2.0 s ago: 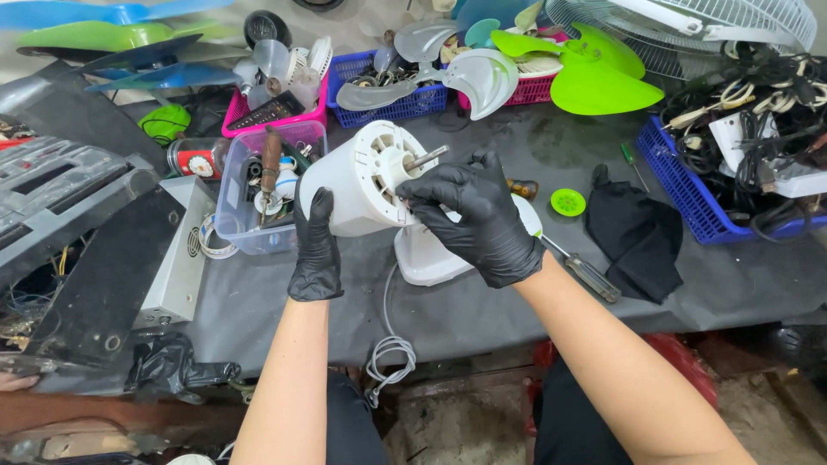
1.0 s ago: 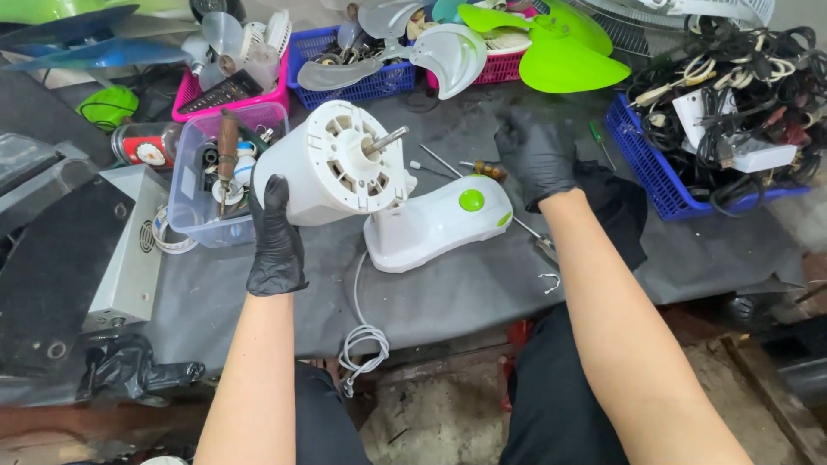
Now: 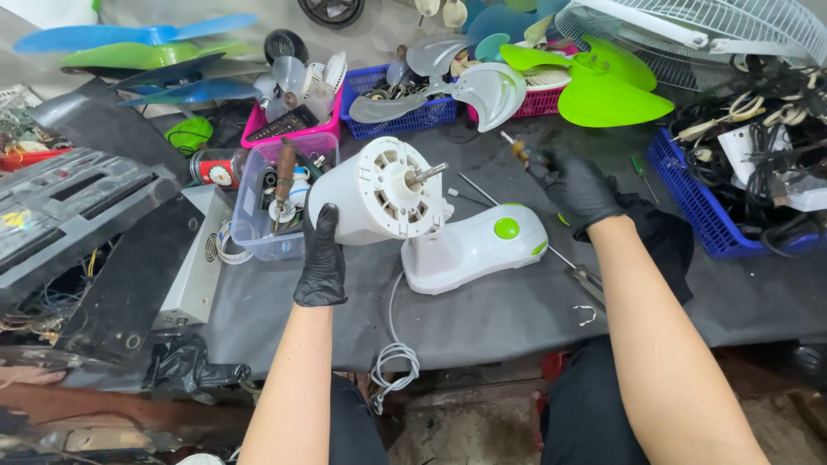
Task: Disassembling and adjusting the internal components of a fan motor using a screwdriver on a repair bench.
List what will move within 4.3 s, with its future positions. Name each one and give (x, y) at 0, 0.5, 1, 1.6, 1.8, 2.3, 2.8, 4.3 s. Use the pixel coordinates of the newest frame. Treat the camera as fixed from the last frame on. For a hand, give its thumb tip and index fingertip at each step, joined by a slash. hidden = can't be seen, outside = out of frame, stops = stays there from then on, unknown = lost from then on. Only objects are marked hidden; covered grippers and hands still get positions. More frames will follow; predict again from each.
stubby amber and black screwdriver: (525, 154) (474, 186) (455, 189) (447, 184) (431, 191) (417, 195) (410, 198) (422, 219)
right hand: (531, 166)/(539, 159) (496, 176)/(498, 155) (453, 194)/(461, 171) (461, 187)/(472, 147) (446, 192)/(446, 160) (440, 184)/(440, 155) (459, 180)/(450, 156) (447, 217)/(441, 188)

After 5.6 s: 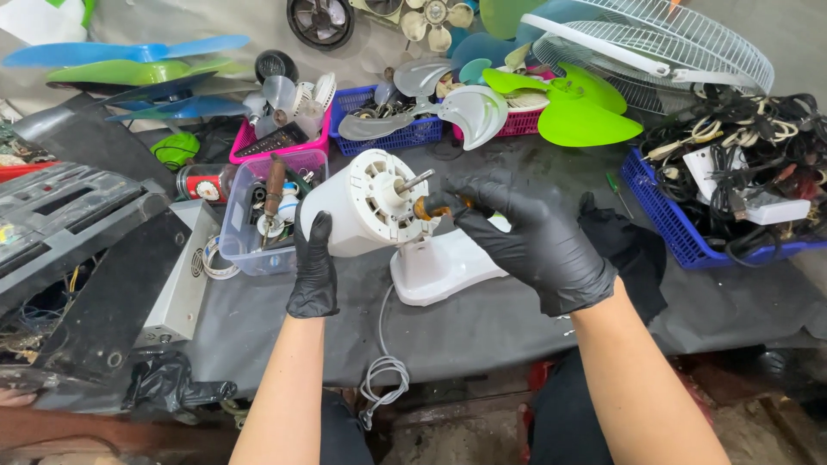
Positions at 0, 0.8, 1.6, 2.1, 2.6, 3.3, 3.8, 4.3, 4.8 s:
left hand: (327, 208)/(308, 189) (325, 209)/(309, 189) (325, 208)/(310, 189) (326, 207)/(310, 188) (335, 210)/(307, 181) (415, 252)/(337, 175) (411, 238)/(341, 183) (406, 242)/(338, 183) (408, 242)/(333, 183)
right hand: (452, 208)/(443, 193) (435, 204)/(426, 186) (436, 201)/(441, 198) (444, 207)/(441, 185) (443, 208)/(442, 180) (453, 220)/(434, 180) (454, 217)/(449, 183) (448, 220)/(448, 172) (446, 219)/(444, 175)

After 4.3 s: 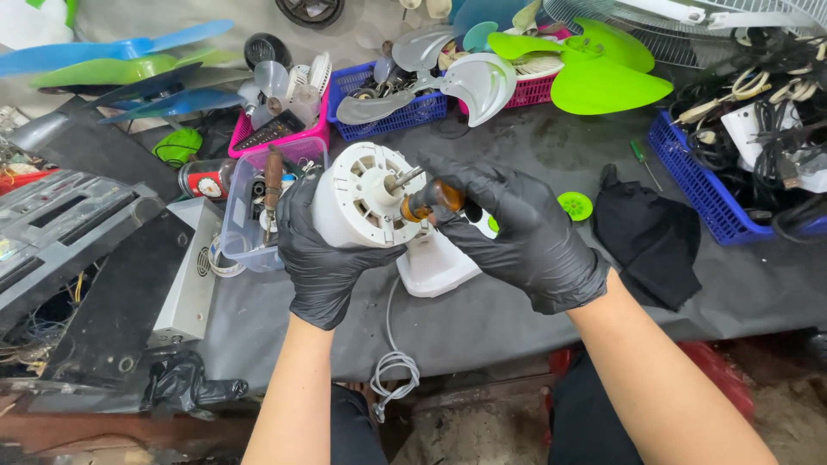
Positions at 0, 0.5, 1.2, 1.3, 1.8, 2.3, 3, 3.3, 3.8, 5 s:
stubby amber and black screwdriver: (425, 204) (428, 204) (518, 166) (517, 174) (505, 177) (492, 180) stops
right hand: (435, 217)/(430, 163) (435, 215)/(428, 165) (511, 172)/(522, 161) (512, 181)/(521, 173) (414, 211)/(405, 206) (392, 216)/(388, 212) (396, 209)/(387, 218) (387, 209)/(380, 212) (393, 209)/(388, 215) (387, 214)/(390, 216)

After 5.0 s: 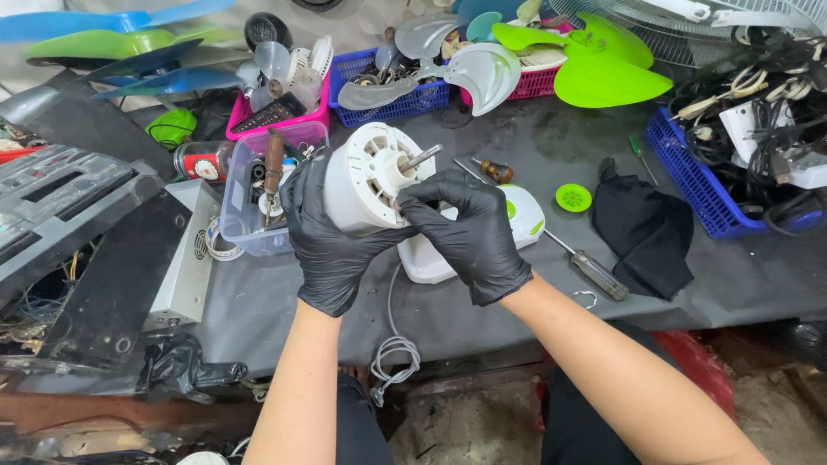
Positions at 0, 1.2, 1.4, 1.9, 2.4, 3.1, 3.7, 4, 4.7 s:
white desk fan with bare motor shaft: (375, 178) (374, 177) (374, 179) (374, 179) (371, 180) (377, 199) (368, 217) (365, 222) (372, 222)
left hand: (407, 208)/(327, 157) (414, 215)/(326, 159) (416, 215)/(325, 158) (414, 214)/(327, 157) (416, 218)/(321, 152) (407, 233)/(323, 163) (350, 207)/(320, 182) (346, 206)/(322, 185) (374, 247)/(324, 188)
right hand: (398, 195)/(401, 198) (405, 195)/(400, 197) (410, 194)/(402, 195) (402, 194)/(401, 196) (408, 195)/(403, 196) (446, 155)/(441, 154) (436, 232)/(430, 225) (408, 256)/(400, 252) (400, 262)/(393, 249)

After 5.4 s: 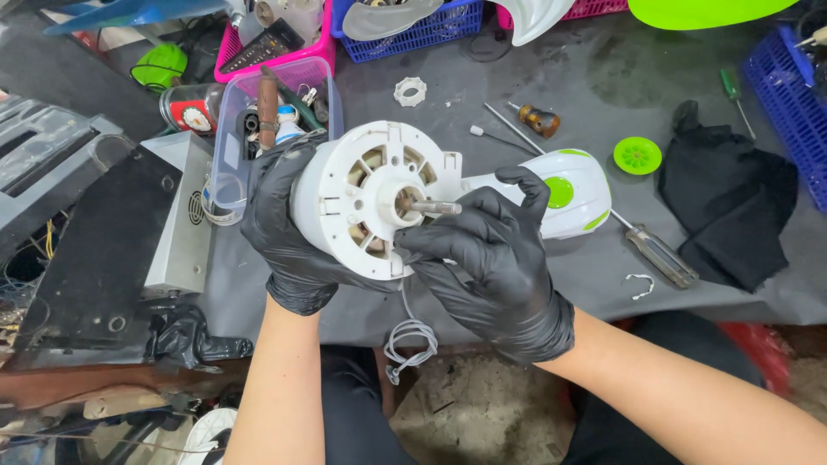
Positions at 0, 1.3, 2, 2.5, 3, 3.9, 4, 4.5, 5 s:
white desk fan with bare motor shaft: (373, 199) (372, 191) (374, 191) (375, 191) (373, 192) (365, 185) (362, 185) stops
left hand: (383, 246)/(307, 157) (397, 255)/(306, 153) (404, 256)/(310, 152) (408, 244)/(312, 152) (403, 252)/(306, 154) (399, 250)/(298, 147) stops
right hand: (410, 246)/(402, 239) (420, 233)/(407, 229) (422, 231)/(404, 221) (418, 232)/(411, 221) (421, 238)/(409, 230) (466, 231)/(430, 228) (465, 226)/(418, 217) (427, 237)/(395, 216) (429, 239)/(390, 218)

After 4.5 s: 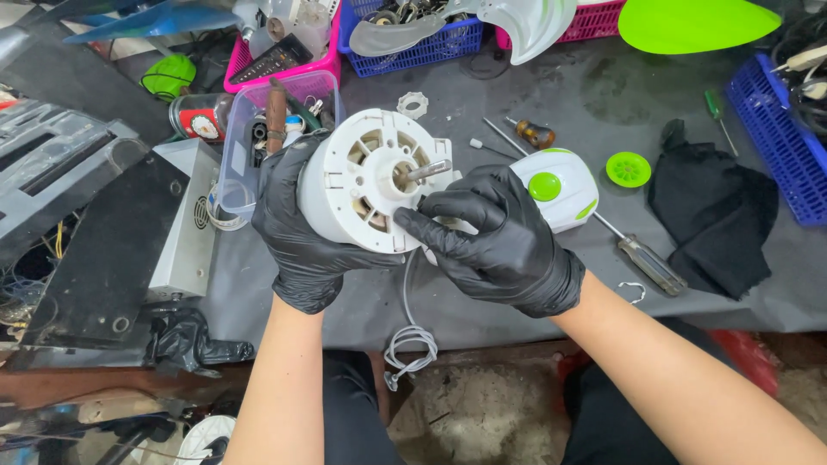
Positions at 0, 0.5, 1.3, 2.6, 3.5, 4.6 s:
white desk fan with bare motor shaft: (371, 182) (370, 183) (368, 174) (369, 175) (390, 181) (382, 166)
stubby amber and black screwdriver: (534, 133) (534, 133) (534, 133) (534, 133) (533, 134) (496, 168)
left hand: (403, 244)/(310, 148) (405, 244)/(308, 150) (400, 233)/(305, 143) (400, 233)/(312, 143) (421, 237)/(330, 150) (423, 223)/(323, 130)
right hand: (431, 238)/(403, 217) (433, 240)/(398, 219) (430, 233)/(401, 213) (432, 235)/(400, 215) (522, 142)/(538, 128) (516, 159)/(524, 113)

